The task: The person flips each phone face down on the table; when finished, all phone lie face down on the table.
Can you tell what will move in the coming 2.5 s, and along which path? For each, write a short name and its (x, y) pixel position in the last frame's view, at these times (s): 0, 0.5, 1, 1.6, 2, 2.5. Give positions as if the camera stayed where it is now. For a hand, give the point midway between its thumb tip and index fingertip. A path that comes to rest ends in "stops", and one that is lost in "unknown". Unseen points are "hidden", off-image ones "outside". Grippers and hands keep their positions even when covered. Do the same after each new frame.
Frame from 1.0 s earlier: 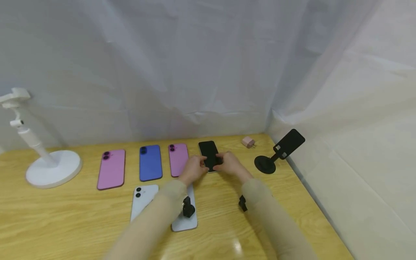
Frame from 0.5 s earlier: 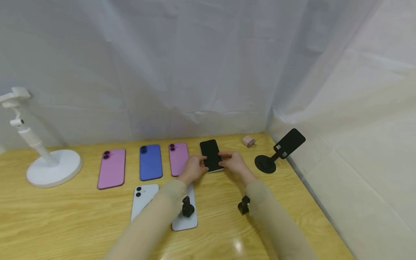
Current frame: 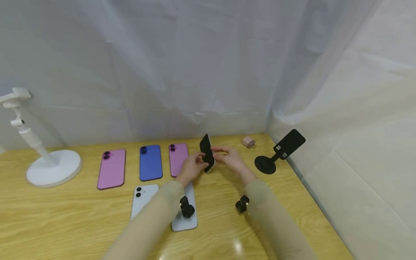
white smartphone: (207, 152) (204, 152) (200, 153) (199, 155) (205, 155) (207, 157)
left hand: (202, 158) (200, 152) (193, 153) (188, 156) (194, 156) (196, 160)
right hand: (207, 151) (202, 152) (198, 157) (199, 161) (204, 161) (207, 162)

